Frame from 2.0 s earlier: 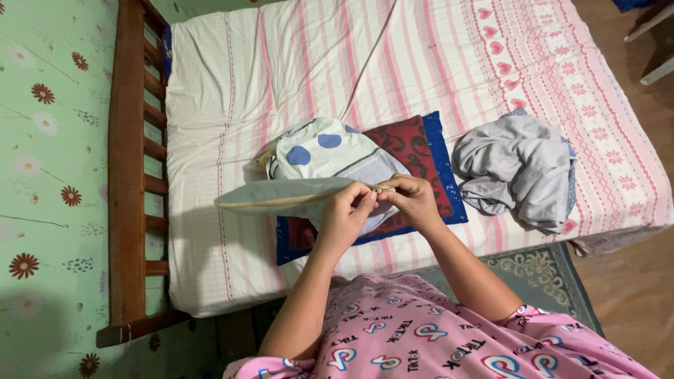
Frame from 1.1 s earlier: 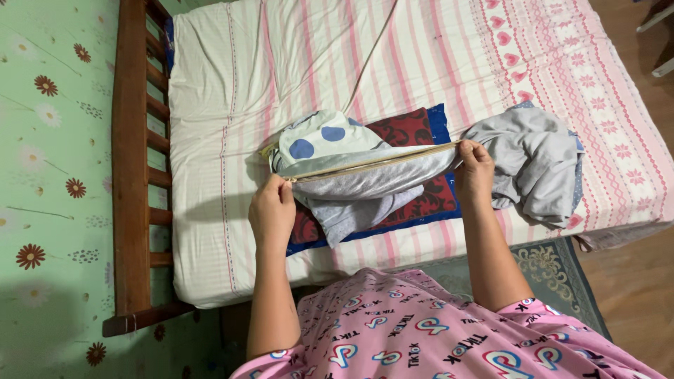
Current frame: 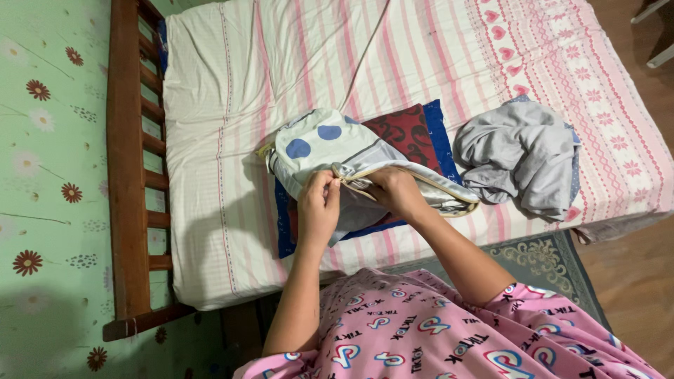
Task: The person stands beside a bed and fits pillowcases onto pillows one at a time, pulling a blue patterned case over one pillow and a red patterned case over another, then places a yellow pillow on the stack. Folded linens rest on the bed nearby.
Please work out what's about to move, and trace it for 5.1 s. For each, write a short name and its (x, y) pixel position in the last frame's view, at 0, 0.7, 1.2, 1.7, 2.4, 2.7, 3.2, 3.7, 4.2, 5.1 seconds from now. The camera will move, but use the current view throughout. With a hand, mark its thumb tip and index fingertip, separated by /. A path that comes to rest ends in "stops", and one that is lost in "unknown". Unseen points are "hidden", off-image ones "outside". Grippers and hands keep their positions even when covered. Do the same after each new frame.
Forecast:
gray zippered pillowcase: (405, 175) (394, 196) (379, 205) (371, 208) (368, 218) (396, 208) (392, 217) (423, 194) (518, 131) (519, 136)
silver satin pillow: (432, 194) (384, 185) (373, 181) (362, 187) (347, 192) (344, 168) (345, 180) (375, 172) (383, 150) (409, 180)
blue polka-dot and striped pillowcase: (318, 149) (318, 149) (318, 149) (318, 149) (318, 149) (318, 149) (318, 149) (318, 149) (318, 149) (317, 166)
left hand: (337, 179)/(334, 180) (351, 190)/(334, 163) (326, 172)/(320, 160) (314, 172)/(286, 155) (296, 186)/(296, 166) (278, 157)/(287, 151) (354, 202)/(345, 159) (353, 156)/(349, 144) (376, 139)/(373, 133) (340, 185)/(316, 181)
right hand: (370, 188)/(371, 181) (407, 171)/(405, 167) (439, 186)/(431, 163) (436, 180)/(423, 171) (416, 178)/(409, 175) (435, 169)/(424, 165) (402, 182)/(402, 170) (452, 161)/(453, 164) (536, 128)/(562, 115) (462, 171)/(458, 171)

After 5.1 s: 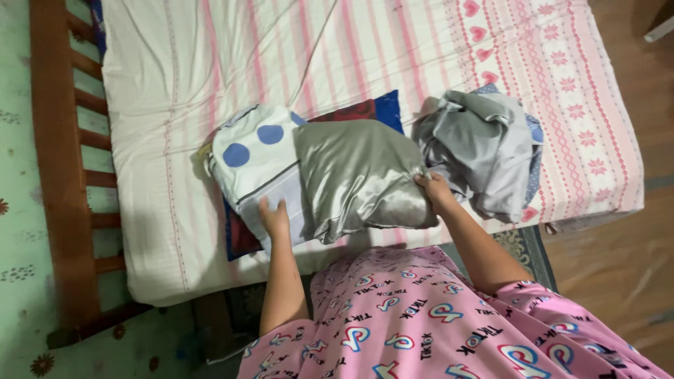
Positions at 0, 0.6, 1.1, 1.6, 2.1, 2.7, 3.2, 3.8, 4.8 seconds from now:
silver satin pillow: (363, 177) (337, 183) (279, 156) (287, 148) (232, 146) stops
blue polka-dot and striped pillowcase: (258, 168) (260, 163) (193, 165) (286, 183) (257, 171) (273, 170) (270, 170) (265, 169) (259, 195)
yellow Hello Kitty pillow: (202, 154) (205, 154) (96, 103) (298, 115) (291, 92) (356, 155) (350, 156) (341, 169) (303, 203)
left hand: (283, 188)/(257, 184) (265, 184)/(259, 178) (167, 136)/(162, 133) (327, 217)/(338, 215) (228, 187)/(239, 176) (255, 219)/(263, 210) (325, 204)/(318, 198) (281, 198)/(278, 201) (264, 148)/(270, 145)
right hand: (412, 172)/(409, 171) (401, 186)/(401, 178) (359, 172)/(363, 170) (331, 140)/(346, 132) (285, 132)/(293, 116) (365, 179)/(353, 178) (347, 184)/(347, 184) (369, 190)/(369, 189) (325, 227)/(310, 214)

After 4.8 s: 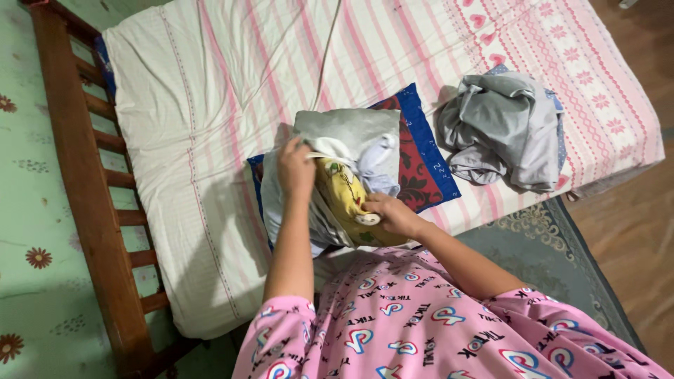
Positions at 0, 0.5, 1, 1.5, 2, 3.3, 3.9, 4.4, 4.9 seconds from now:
blue polka-dot and striped pillowcase: (311, 200) (294, 198) (294, 209) (308, 218) (305, 210) (293, 188) (285, 177) (282, 178) (285, 183)
yellow Hello Kitty pillow: (353, 202) (370, 194) (352, 204) (365, 204) (382, 188) (364, 163) (357, 168) (360, 181) (364, 185)
left hand: (306, 155)/(310, 151) (297, 188)/(299, 177) (327, 174)/(317, 157) (292, 168)/(291, 165) (341, 201)/(345, 197) (346, 217)/(347, 208) (299, 221)/(299, 220) (317, 189)/(310, 183) (334, 194)/(330, 190)
right hand: (378, 222)/(363, 212) (406, 183)/(402, 167) (354, 220)/(349, 217) (415, 183)/(407, 171) (402, 202)/(402, 187) (368, 201)/(364, 189) (388, 182)/(387, 172) (374, 229)/(371, 206) (387, 203)/(387, 197)

